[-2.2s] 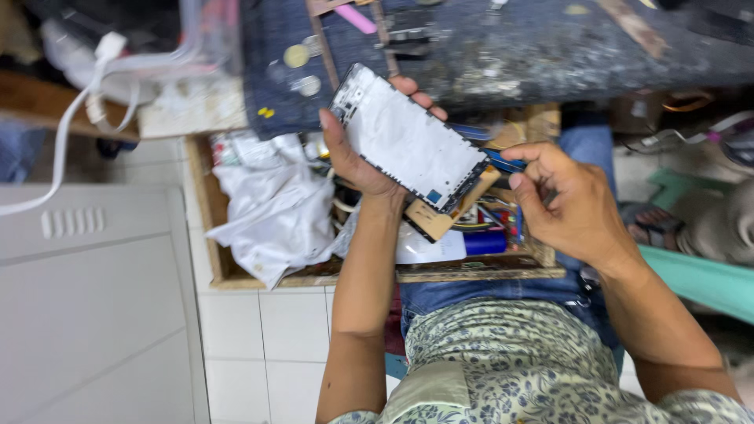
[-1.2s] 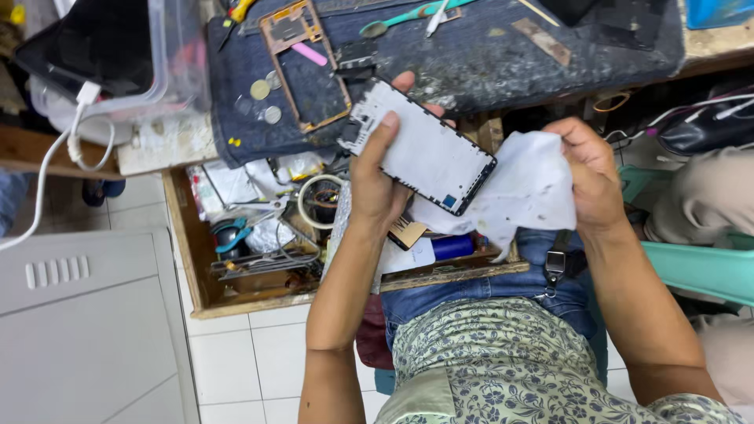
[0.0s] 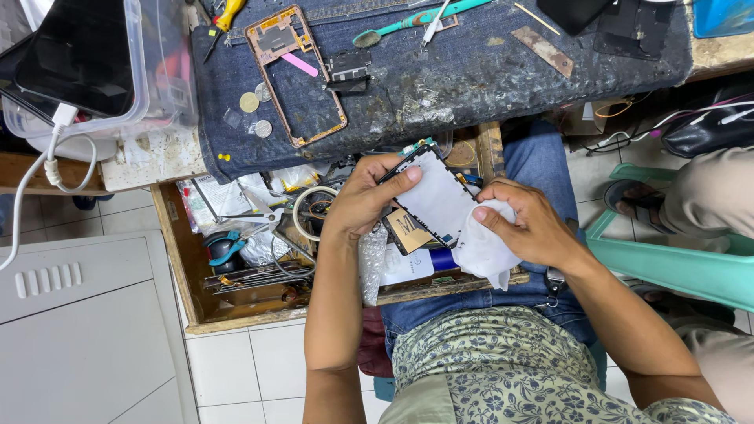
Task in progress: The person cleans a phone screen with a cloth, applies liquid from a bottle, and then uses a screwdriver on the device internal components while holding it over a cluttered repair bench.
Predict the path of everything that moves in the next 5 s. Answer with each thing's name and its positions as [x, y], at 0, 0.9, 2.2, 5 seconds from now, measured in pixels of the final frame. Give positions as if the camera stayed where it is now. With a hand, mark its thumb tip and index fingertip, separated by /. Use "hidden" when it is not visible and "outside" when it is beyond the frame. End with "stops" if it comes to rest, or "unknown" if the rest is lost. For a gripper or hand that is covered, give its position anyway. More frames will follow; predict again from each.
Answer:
disassembled smartphone: [431, 194] [352, 200] [294, 220] [310, 217]
stained white cloth: [485, 245] [466, 234] [457, 254] [457, 254]
left hand: [416, 173]/[425, 172] [311, 174]/[334, 174] [309, 170]/[324, 184] [320, 143]/[345, 178]
right hand: [476, 213]/[480, 204] [488, 218]/[478, 207] [435, 113]/[435, 111] unknown

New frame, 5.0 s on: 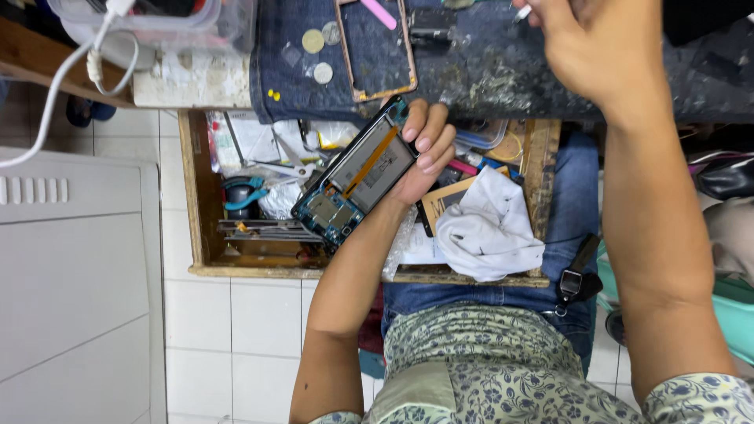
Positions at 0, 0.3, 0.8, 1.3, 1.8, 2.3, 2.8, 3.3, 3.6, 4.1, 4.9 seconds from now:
disassembled smartphone: [359, 174] [417, 182] [459, 191] [457, 186] [455, 185] [414, 179] [512, 182] [519, 188] [515, 185] [506, 160] [489, 135]
left hand: [389, 98]/[406, 141] [462, 124]/[464, 167] [502, 169]/[503, 196] [493, 161]/[521, 183] [499, 164]/[514, 188] [472, 121]/[480, 160] [462, 120]/[458, 141] [486, 160]/[504, 151] [480, 162]/[489, 156] [472, 146]/[479, 142] [456, 129]/[462, 124]

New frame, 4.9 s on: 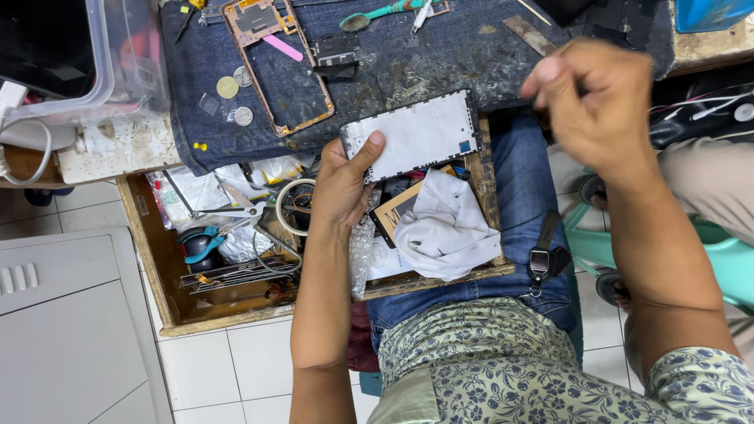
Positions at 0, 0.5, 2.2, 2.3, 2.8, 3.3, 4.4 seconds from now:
disassembled smartphone: [411, 135] [411, 135] [414, 140] [408, 135] [326, 235] [427, 303] [424, 304]
stained white cloth: [445, 230] [445, 230] [445, 230] [445, 230] [476, 185] [471, 206] [466, 195]
black bottle with yellow nozzle: [565, 8] [520, 6] [492, 41] [487, 40] hidden hidden hidden
left hand: [378, 136]/[385, 130] [373, 138]/[382, 130] [375, 141]/[384, 133] [371, 140]/[378, 130] [285, 250]/[292, 229] [399, 298]/[400, 300] [397, 300]/[400, 304]
right hand: [550, 59]/[558, 62] [518, 38]/[535, 1] [514, 44]/[552, 21] [546, 86]/[561, 84] [535, 157]/[527, 149] [468, 289]/[448, 255] [462, 269]/[445, 263]

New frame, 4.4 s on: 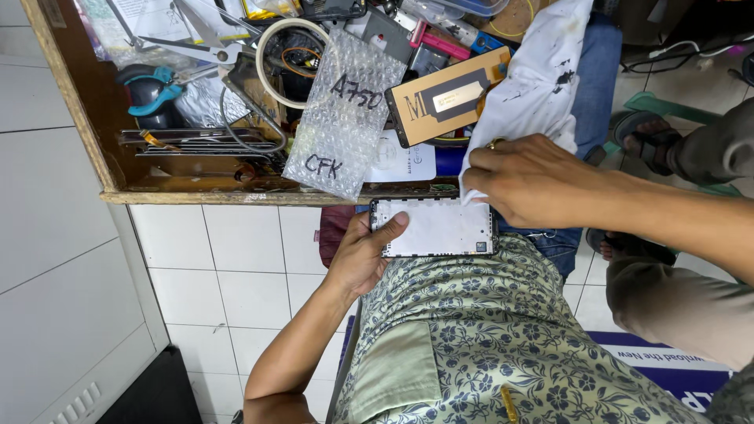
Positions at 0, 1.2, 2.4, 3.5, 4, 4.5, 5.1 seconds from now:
stained white cloth: [530, 100] [521, 123] [516, 131] [513, 121] [523, 133] [522, 132] [504, 123]
left hand: [403, 217]/[405, 222] [403, 213]/[409, 209] [403, 214]/[405, 209] [401, 213]/[407, 207] [405, 216]/[410, 208] [406, 215]/[411, 209] [403, 214]/[405, 208]
right hand: [491, 197]/[472, 185] [418, 200]/[416, 181] [391, 197]/[391, 183] [493, 193]/[478, 178] [406, 184]/[405, 173] [445, 200]/[437, 188] [488, 198]/[483, 190]

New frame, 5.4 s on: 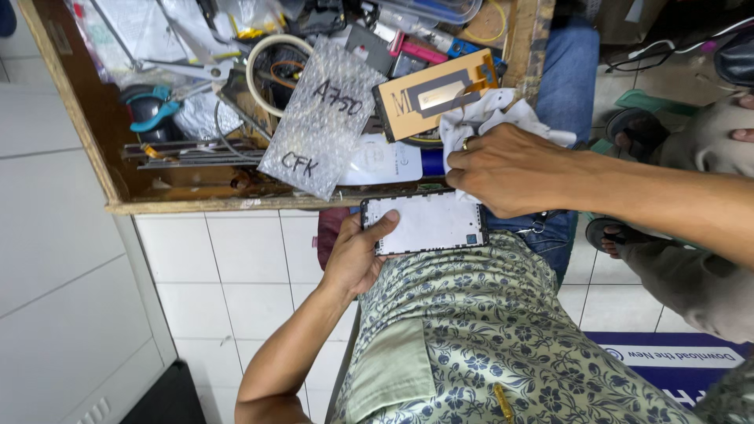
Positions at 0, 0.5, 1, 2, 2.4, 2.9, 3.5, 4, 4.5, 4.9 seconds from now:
disassembled smartphone: [423, 224] [421, 218] [414, 235] [414, 258] [413, 226] [416, 225] [413, 222] [413, 226] [426, 229] [439, 227]
stained white cloth: [497, 121] [505, 123] [493, 138] [487, 116] [487, 116] [487, 116] [479, 92] [463, 121] [464, 128] [488, 134]
left hand: [394, 214]/[403, 210] [389, 210]/[398, 201] [382, 254]/[392, 233] [396, 282]/[404, 256] [383, 220]/[390, 222] [382, 219]/[391, 208] [379, 216]/[388, 210] [386, 218]/[394, 223] [393, 220]/[395, 221] [411, 216]/[413, 224]
right hand: [484, 188]/[468, 180] [468, 185]/[458, 171] [512, 120]/[478, 107] [460, 231]/[466, 213] [470, 192]/[461, 183] [477, 194]/[471, 179] [477, 132]/[468, 113] [446, 204]/[432, 193] [373, 184]/[363, 175] [450, 197]/[442, 190]

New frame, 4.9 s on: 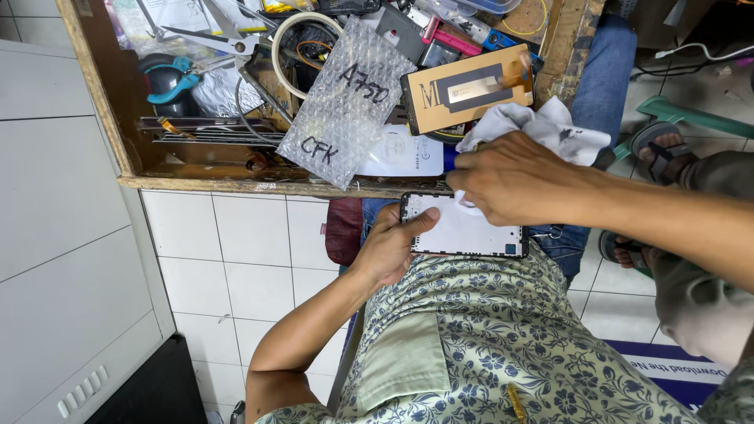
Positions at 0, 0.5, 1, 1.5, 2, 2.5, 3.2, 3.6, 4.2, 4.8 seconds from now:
disassembled smartphone: [463, 226] [467, 226] [476, 222] [467, 224] [469, 222] [471, 223] [480, 225] [484, 225] [480, 225] [477, 224]
stained white cloth: [527, 135] [478, 131] [478, 131] [478, 131] [478, 131] [478, 131] [568, 108] [524, 130] [514, 133] [513, 129]
black bottle with yellow nozzle: hidden hidden [544, 110] [459, 193] [688, 25] hidden hidden hidden hidden hidden
left hand: [436, 212]/[437, 220] [437, 213]/[438, 218] [444, 212]/[444, 211] [444, 208]/[452, 204] [444, 211]/[449, 212] [443, 209]/[447, 212] [452, 210]/[452, 208] [454, 210]/[446, 214] [448, 214]/[446, 215] [445, 219]/[449, 216]
right hand: [479, 196]/[471, 188] [544, 69]/[560, 41] [615, 114]/[587, 68] [498, 213]/[453, 180] [675, 92]/[710, 35] [573, 94]/[537, 73] [528, 147]/[507, 131] [466, 192]/[470, 188] [444, 197]/[444, 185] [448, 198]/[447, 187]

